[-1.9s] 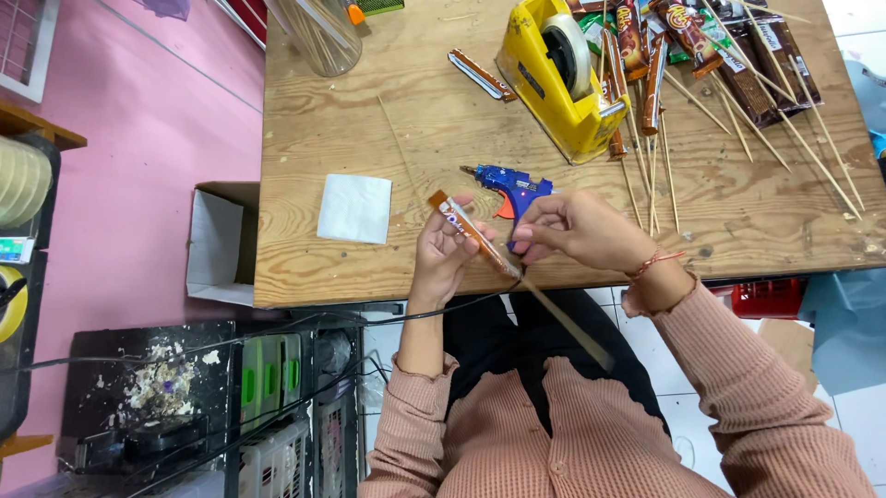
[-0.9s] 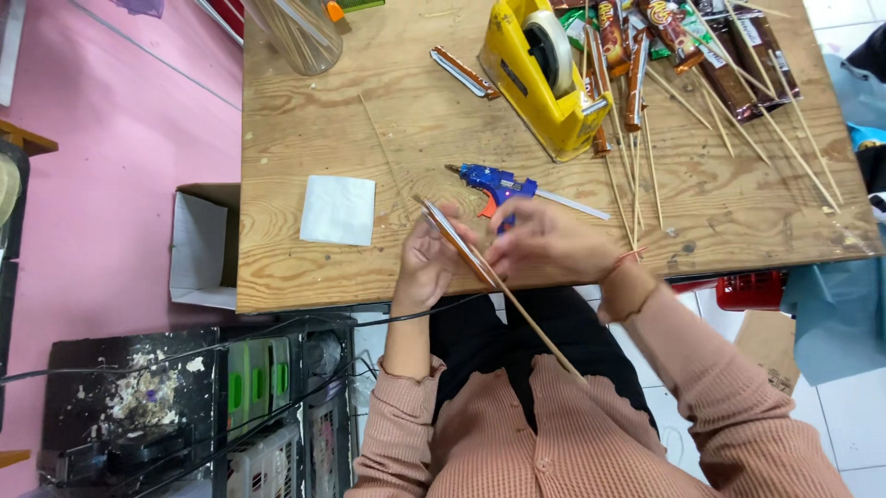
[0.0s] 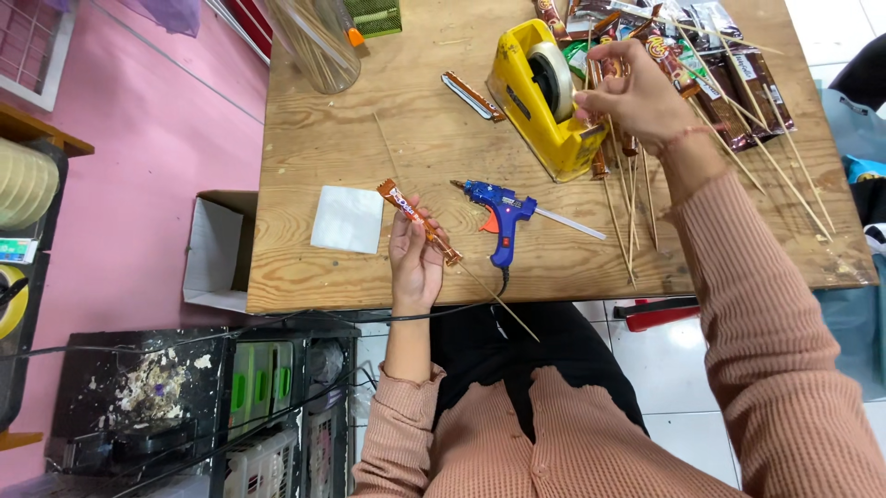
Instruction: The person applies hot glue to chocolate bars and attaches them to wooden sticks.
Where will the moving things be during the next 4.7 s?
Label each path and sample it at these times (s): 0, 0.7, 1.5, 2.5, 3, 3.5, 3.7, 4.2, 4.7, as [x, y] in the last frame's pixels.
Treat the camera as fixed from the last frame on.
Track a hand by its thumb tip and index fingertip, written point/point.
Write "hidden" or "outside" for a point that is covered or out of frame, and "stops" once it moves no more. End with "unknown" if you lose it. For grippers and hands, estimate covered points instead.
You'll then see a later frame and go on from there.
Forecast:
orange chocolate bar on a wooden skewer: [419, 221] [420, 222] [422, 218] [421, 222] [426, 227] [435, 232] stops
left hand: [420, 226]/[413, 201] [422, 225]/[415, 202] [420, 221]/[410, 213] [432, 219]/[416, 205] [438, 224]/[421, 208] [443, 230]/[435, 222] [449, 229]/[441, 223] stops
right hand: [577, 100]/[587, 63] [597, 147]/[589, 110] [601, 160]/[616, 86] [463, 217]/[463, 214] [465, 223]/[467, 209] [479, 214]/[477, 209] [485, 212]/[481, 208] [484, 207]/[481, 200] [481, 204]/[476, 198]

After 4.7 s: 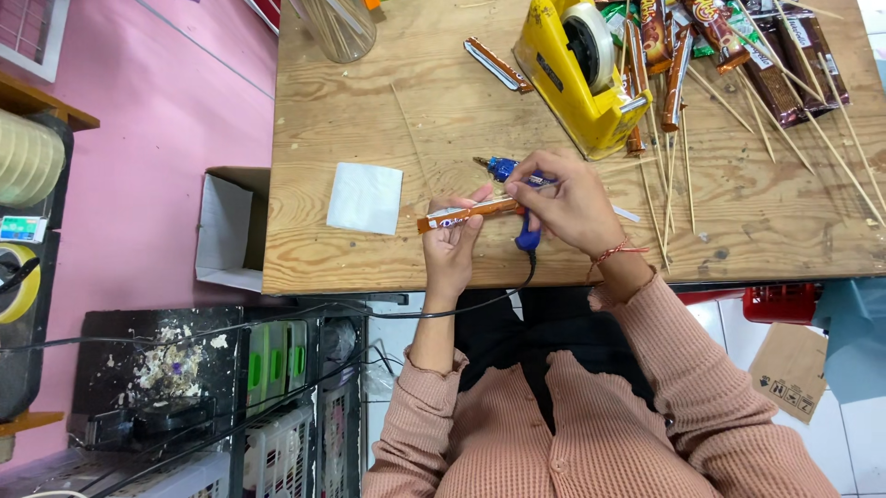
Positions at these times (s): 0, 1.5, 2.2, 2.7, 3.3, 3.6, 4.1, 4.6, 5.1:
orange chocolate bar on a wooden skewer: [469, 213] [476, 231] [453, 213] [449, 205] [429, 203] [430, 213] [438, 217] [654, 58] [706, 43]
left hand: [479, 211]/[469, 204] [480, 236]/[471, 218] [451, 211]/[441, 205] [479, 217]/[466, 201] [466, 211]/[451, 205] [462, 221]/[442, 215] [457, 219]/[461, 219] [395, 222]/[434, 182] [387, 208]/[420, 191]
right hand: [513, 184]/[507, 177] [538, 256]/[520, 240] [502, 227]/[503, 211] [495, 218]/[493, 201] [474, 226]/[476, 226] [459, 244]/[467, 229] [487, 242]/[495, 233] [721, 222]/[713, 219] [576, 88]/[546, 77]

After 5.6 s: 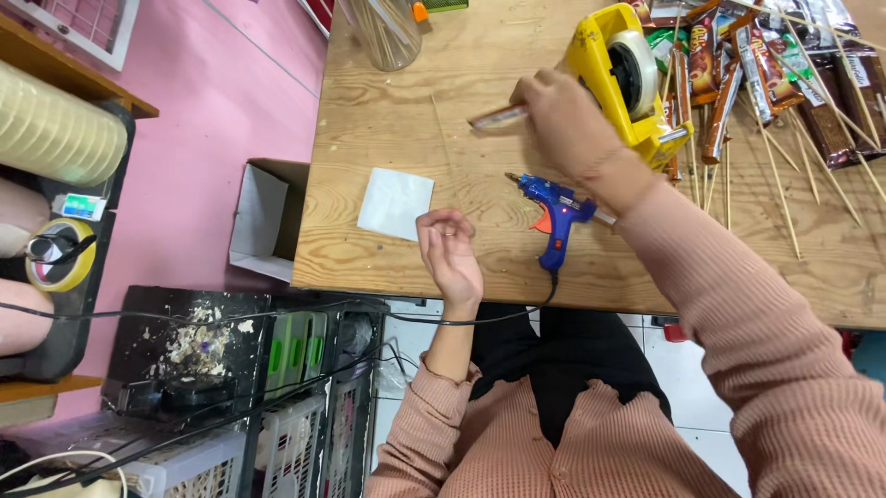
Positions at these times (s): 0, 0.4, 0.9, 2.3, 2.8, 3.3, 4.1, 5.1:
orange and white wrapped chocolate bar: [507, 115] [497, 232] [436, 223] [499, 237] [498, 237] [492, 233] [436, 227] [457, 236]
blue hot glue gun: [558, 202] [558, 202] [557, 205] [591, 281] [590, 280] [595, 289] [588, 222] [531, 193]
left hand: [435, 230]/[446, 216] [490, 222]/[504, 221] [427, 216]/[423, 203] [499, 240]/[502, 209] [496, 239]/[501, 206] [490, 235]/[493, 201] [420, 232]/[422, 204] [450, 238]/[454, 208]
right hand: [531, 104]/[516, 106] [503, 214]/[485, 191] [536, 270]/[541, 249] [577, 298]/[568, 311] [577, 295]/[572, 317] [582, 305]/[582, 330] [583, 247]/[571, 242] outside

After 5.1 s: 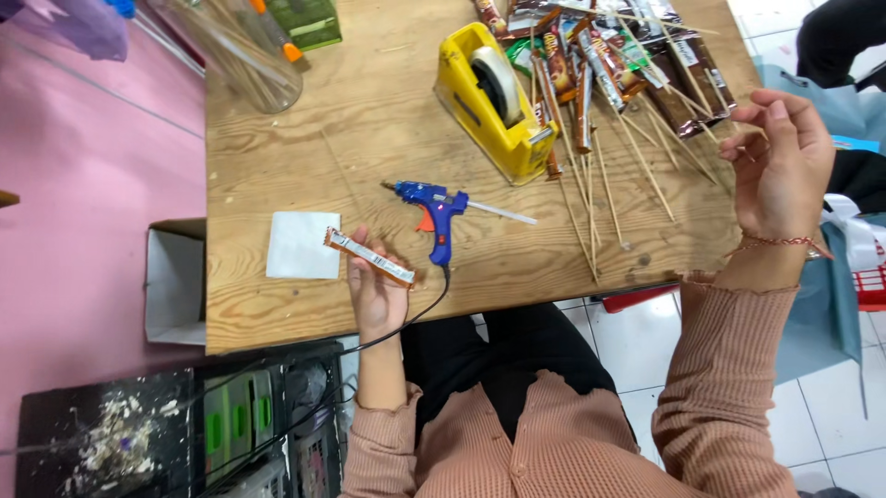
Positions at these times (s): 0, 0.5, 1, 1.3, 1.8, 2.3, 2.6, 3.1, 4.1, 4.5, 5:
orange and white wrapped chocolate bar: [370, 257] [370, 256] [388, 251] [392, 253] [393, 253] [386, 245] stops
wooden skewer: hidden hidden hidden hidden hidden [439, 64] [456, 133] [477, 267] stops
left hand: [361, 261]/[362, 231] [361, 260]/[362, 232] [373, 253]/[378, 229] [376, 257]/[388, 228] [377, 257]/[390, 228] [376, 247]/[380, 219] [375, 246]/[377, 218] [382, 245]/[383, 225] [385, 243]/[385, 228] [382, 244]/[384, 231] [375, 242]/[382, 230]

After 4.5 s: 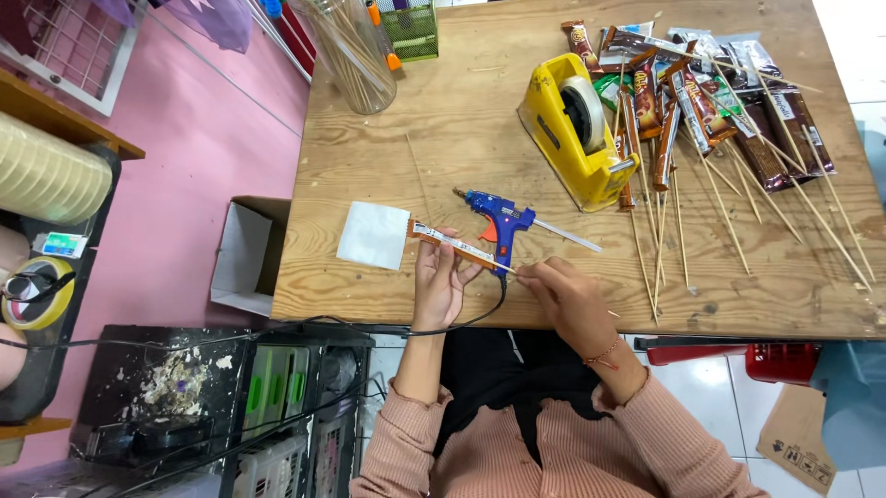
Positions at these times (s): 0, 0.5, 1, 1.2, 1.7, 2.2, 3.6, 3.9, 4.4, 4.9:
wooden skewer: [544, 284] [541, 280] [542, 279] [543, 273] [548, 266] [541, 261] [534, 247] [532, 246] [530, 244] [540, 249]
left hand: [446, 242]/[449, 232] [441, 240]/[448, 230] [460, 244]/[448, 227] [460, 244]/[450, 224] [465, 241]/[452, 224] [454, 242]/[441, 218] [463, 244]/[449, 227] [462, 246]/[447, 232] [467, 251]/[453, 240] [459, 249]/[439, 241]
right hand: [519, 279]/[517, 279] [520, 276]/[513, 273] [521, 275]/[515, 273] [521, 272]/[516, 269] [525, 261]/[519, 259] [607, 140]/[612, 131] [488, 253]/[489, 249] [477, 241]/[475, 240] [480, 237]/[499, 213] [469, 247]/[476, 233]

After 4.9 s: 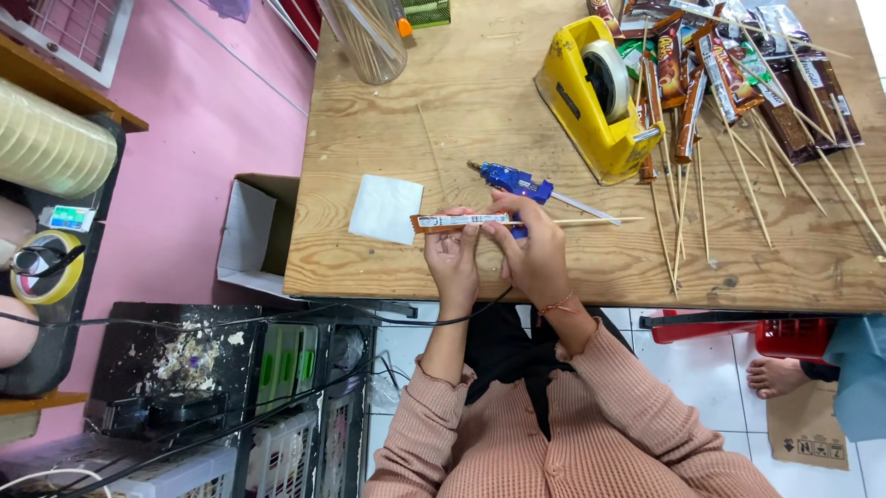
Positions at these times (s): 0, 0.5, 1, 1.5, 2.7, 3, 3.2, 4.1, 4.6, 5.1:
orange and white wrapped chocolate bar: [461, 221] [460, 220] [457, 223] [456, 217] [463, 215] [473, 219] [478, 223] [478, 235] [485, 241] [481, 232]
wooden skewer: [561, 221] [567, 219] [563, 223] [570, 219] [573, 162] [564, 165] [567, 168] [590, 182] [600, 190] [601, 184]
left hand: [476, 223]/[454, 215] [469, 220]/[453, 213] [464, 216]/[450, 215] [461, 221]/[454, 203] [461, 218]/[453, 210] [482, 218]/[469, 209] [489, 224]/[475, 214] [491, 236]/[485, 226] [499, 244]/[495, 241] [493, 234]/[483, 223]
right hand: [488, 219]/[495, 205] [483, 225]/[488, 215] [494, 229]/[485, 215] [631, 97]/[636, 90] [630, 163]/[642, 121] [596, 211]/[625, 138] [510, 226]/[514, 156] [507, 211]/[544, 93] [511, 220]/[543, 96] [526, 221]/[521, 214]

